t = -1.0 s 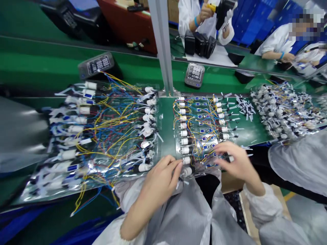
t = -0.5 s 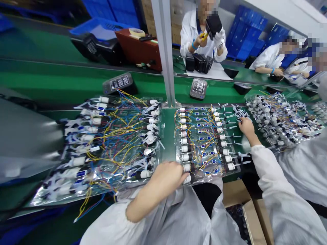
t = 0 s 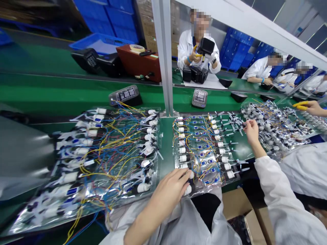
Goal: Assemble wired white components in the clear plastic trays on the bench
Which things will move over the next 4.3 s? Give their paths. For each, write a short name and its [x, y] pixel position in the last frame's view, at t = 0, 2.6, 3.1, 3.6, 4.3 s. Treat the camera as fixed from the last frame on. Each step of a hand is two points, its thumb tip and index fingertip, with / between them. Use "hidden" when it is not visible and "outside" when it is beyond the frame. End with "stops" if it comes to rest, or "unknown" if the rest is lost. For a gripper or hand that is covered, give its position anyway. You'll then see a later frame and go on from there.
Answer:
white cylindrical wired component: [191, 174] hidden hidden [198, 174] [192, 171]
black connector with translucent tubes: [244, 125] hidden hidden hidden [200, 174]

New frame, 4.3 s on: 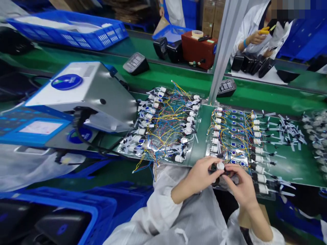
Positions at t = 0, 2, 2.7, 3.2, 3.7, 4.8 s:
white cylindrical wired component: hidden [215, 159] [223, 160] [223, 162] [224, 160] [221, 161]
black connector with translucent tubes: hidden [304, 158] [248, 171] [232, 165] [234, 164] [229, 167]
left hand: [223, 171]/[223, 164] [215, 167]/[213, 157] [222, 166]/[227, 159] [222, 165]/[227, 159] [224, 164]/[227, 158] [221, 163]/[224, 162]
right hand: [224, 175]/[226, 170] [304, 155]/[304, 158] [248, 175]/[249, 174] [227, 166]/[226, 163] [230, 162]/[233, 164] [229, 167]/[225, 167]

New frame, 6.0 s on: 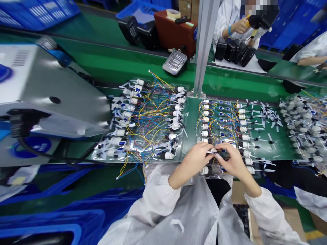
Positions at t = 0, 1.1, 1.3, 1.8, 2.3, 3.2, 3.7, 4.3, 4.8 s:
white cylindrical wired component: [213, 150] [204, 149] stops
white cylindrical wired component: [204, 141] [204, 141] [204, 141] [204, 141] [204, 141] [209, 138] [211, 139] stops
black connector with translucent tubes: [271, 142] [271, 142] [271, 142] [272, 143] [280, 146] [220, 137] [221, 138] [217, 141] [217, 141]
left hand: [213, 153]/[216, 150] [207, 144]/[206, 140] [206, 148]/[204, 140] [206, 148]/[202, 141] [204, 147]/[200, 141] [207, 140]/[211, 138] [211, 142]/[212, 137] [210, 142]/[210, 139] [210, 142]/[209, 140]
right hand: [216, 154]/[215, 148] [220, 163]/[216, 160] [252, 160]/[250, 159] [273, 144]/[275, 148] [263, 147]/[267, 148] [211, 137]/[215, 135] [214, 138]/[215, 138] [212, 140]/[210, 143] [213, 140]/[211, 142]

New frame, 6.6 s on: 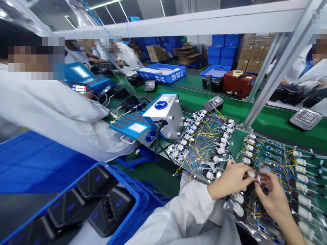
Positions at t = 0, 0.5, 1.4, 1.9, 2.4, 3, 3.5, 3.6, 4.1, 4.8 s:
white cylindrical wired component: [251, 174] [247, 172] [243, 178] stops
white cylindrical wired component: [246, 167] [246, 167] [246, 167] [246, 167] [246, 167] [249, 170] [249, 171] [254, 172] stops
black connector with translucent tubes: hidden hidden hidden outside outside outside outside outside [269, 175] [263, 178]
left hand: [254, 179]/[253, 173] [249, 177]/[245, 167] [246, 182]/[247, 178] [250, 182]/[245, 173] [251, 182]/[245, 170] [247, 174]/[251, 170] [249, 173]/[254, 171] [252, 175]/[259, 171] [256, 176]/[258, 171] [254, 175]/[256, 173]
right hand: [255, 178]/[257, 168] [251, 180]/[251, 175] outside outside outside outside outside outside [259, 172]/[260, 172] [259, 174]/[257, 177]

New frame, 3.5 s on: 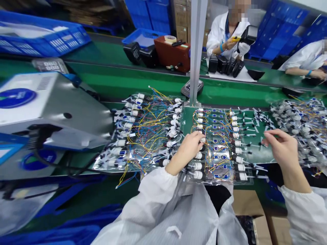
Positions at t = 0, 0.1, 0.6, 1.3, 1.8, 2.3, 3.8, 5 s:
black connector with translucent tubes: [266, 138] [248, 138] [216, 136] [213, 140] [212, 139] [213, 141] hidden hidden
left hand: [203, 142]/[207, 138] [206, 142]/[210, 136] [209, 141]/[210, 136] [208, 141]/[209, 139] [208, 141]/[208, 138] [207, 142]/[208, 140] [202, 140]/[196, 138] [207, 134]/[209, 130]
right hand: [266, 135]/[265, 133] [248, 137]/[248, 138] [209, 137]/[211, 137] [210, 139]/[209, 142] [211, 138]/[209, 140] [212, 140]/[209, 143] [250, 130]/[247, 129] [252, 128]/[253, 128]

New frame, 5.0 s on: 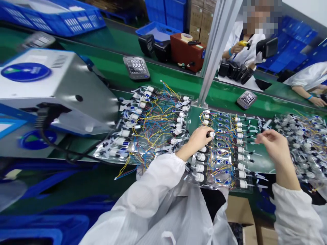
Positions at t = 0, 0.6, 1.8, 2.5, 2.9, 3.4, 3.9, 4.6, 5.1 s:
black connector with translucent tubes: [264, 129] [221, 131] [217, 135] [215, 132] [216, 134] [215, 135] [216, 132] hidden hidden
left hand: [211, 138]/[214, 133] [213, 137]/[213, 134] [211, 136]/[212, 134] [212, 136]/[212, 132] [211, 137]/[213, 133] [210, 136]/[211, 134] [211, 135]/[212, 133] [204, 120]/[200, 114] [206, 126]/[206, 128]
right hand: [257, 137]/[258, 137] [213, 132]/[215, 131] [214, 137]/[212, 136] [211, 136]/[213, 130] [213, 135]/[212, 134] [216, 136]/[211, 135] [214, 137]/[214, 130] [209, 137]/[206, 132] [234, 146]/[229, 137]

